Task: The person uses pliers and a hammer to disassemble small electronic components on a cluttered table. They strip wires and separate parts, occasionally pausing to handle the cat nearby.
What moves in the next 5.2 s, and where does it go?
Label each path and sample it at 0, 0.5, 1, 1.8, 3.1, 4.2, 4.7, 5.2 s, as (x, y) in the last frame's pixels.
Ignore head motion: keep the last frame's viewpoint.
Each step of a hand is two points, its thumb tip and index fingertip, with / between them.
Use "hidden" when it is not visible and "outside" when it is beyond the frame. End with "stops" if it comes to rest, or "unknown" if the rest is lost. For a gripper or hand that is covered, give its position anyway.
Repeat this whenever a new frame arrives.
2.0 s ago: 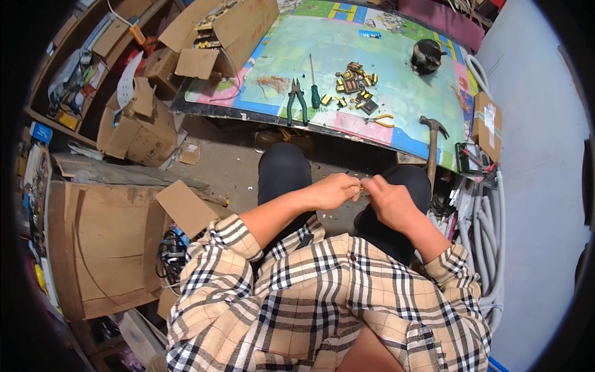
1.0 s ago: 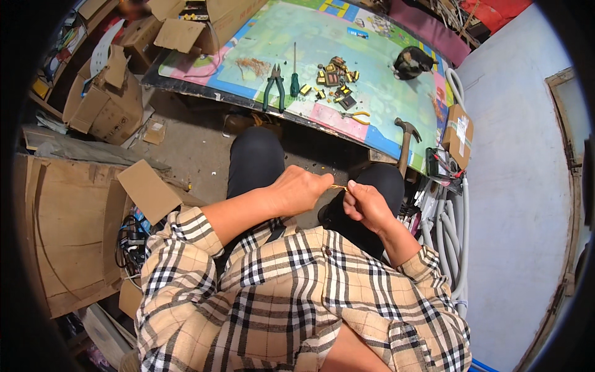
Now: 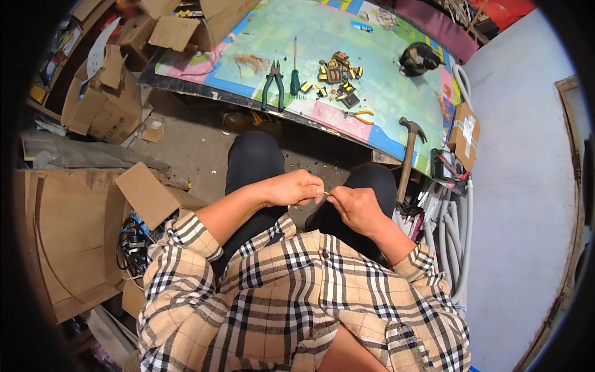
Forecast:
claw hammer with wooden handle: (409, 152) (409, 152) (409, 152) (426, 173) (415, 168) (392, 205) stops
strand of copper wire: (326, 193) (316, 166) (233, 59) hidden hidden hidden hidden hidden
left hand: (324, 191)/(315, 203) (293, 162)/(294, 162) (236, 61)/(241, 69) (328, 96)/(328, 91) (376, 167)/(376, 162) (377, 167)/(377, 167) (376, 168)/(371, 173) (370, 168)/(368, 171)
right hand: (328, 199)/(337, 198) (329, 168)/(326, 187) (337, 169)/(332, 184) (425, 205)/(416, 210) (410, 176)/(403, 178) (377, 233)/(385, 234) stops

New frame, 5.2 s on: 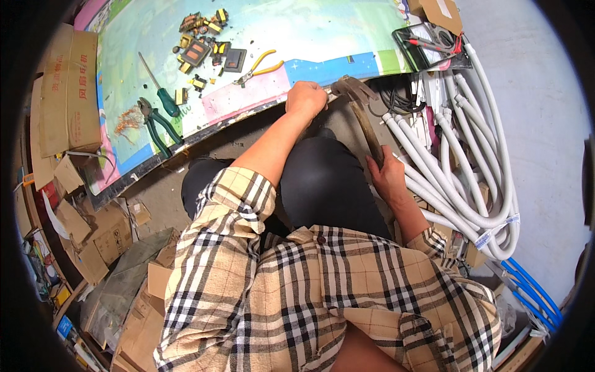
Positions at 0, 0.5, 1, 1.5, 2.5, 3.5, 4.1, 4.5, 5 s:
claw hammer with wooden handle: (363, 119) (371, 118) (376, 113) (369, 123) (367, 116) (369, 33) stops
small yellow-taped transformer: hidden hidden (328, 93) hidden hidden (255, 66) (229, 48) stops
left hand: (320, 96)/(322, 100) (318, 97)/(322, 101) (318, 96)/(320, 102) (325, 98)/(328, 101) (323, 99)/(327, 102) (243, 65)/(245, 66) (222, 51)/(225, 47) (227, 56)/(227, 51) (222, 60)/(227, 51)
right hand: (369, 158)/(379, 153) (368, 159)/(379, 154) (372, 158)/(383, 153) (370, 164)/(381, 158) (368, 159)/(378, 154) (268, 67)/(272, 58) (236, 53)/(241, 51) (235, 52)/(245, 51) (234, 55)/(239, 56)

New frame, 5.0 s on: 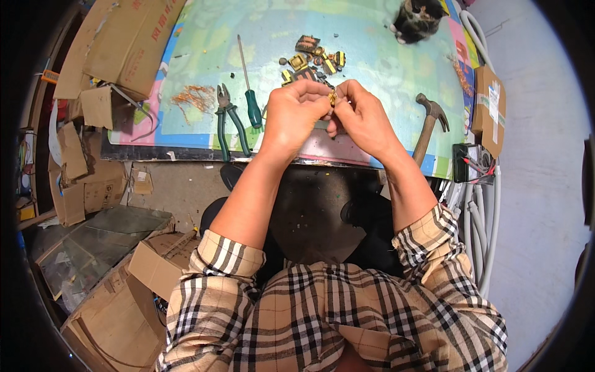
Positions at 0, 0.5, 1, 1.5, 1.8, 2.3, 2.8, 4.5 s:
left hand: (326, 101)/(330, 96) (327, 103)/(327, 99) (327, 101)/(329, 97) (324, 99)/(325, 94) (324, 91)/(326, 83) (326, 90)/(328, 81) (327, 92)/(331, 84) (324, 96)/(324, 95)
right hand: (336, 103)/(335, 104) (333, 107)/(335, 107) (333, 103)/(337, 105) (339, 98)/(338, 98) (346, 88)/(344, 84) (342, 91)/(341, 82) (342, 99)/(346, 87) (340, 105)/(352, 100)

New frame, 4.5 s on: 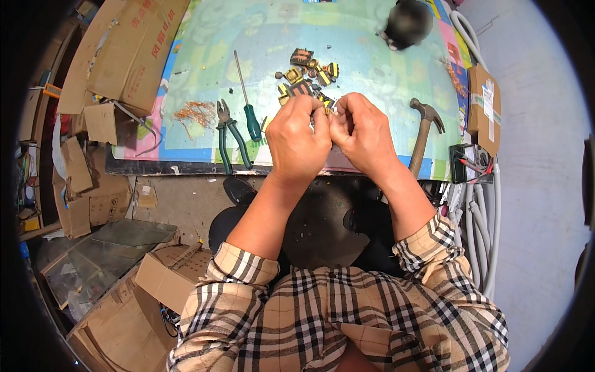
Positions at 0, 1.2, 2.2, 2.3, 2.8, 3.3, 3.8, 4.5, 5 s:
small yellow-taped transformer: (329, 112) (321, 98) (323, 98) (324, 99) (334, 95) (338, 94) (336, 96) (335, 98) (343, 90)
left hand: (318, 109)/(317, 108) (314, 101)/(312, 100) (311, 103)/(310, 103) (311, 104)/(310, 104) (307, 105)/(308, 105) (312, 105)/(309, 100) (319, 104)/(317, 99) (319, 106)/(321, 103) (312, 107)/(306, 98)
right hand: (334, 117)/(344, 112) (329, 106)/(334, 97) (334, 101)/(328, 101) (336, 99)/(331, 100) (340, 97)/(339, 107) (344, 96)/(341, 103) stops

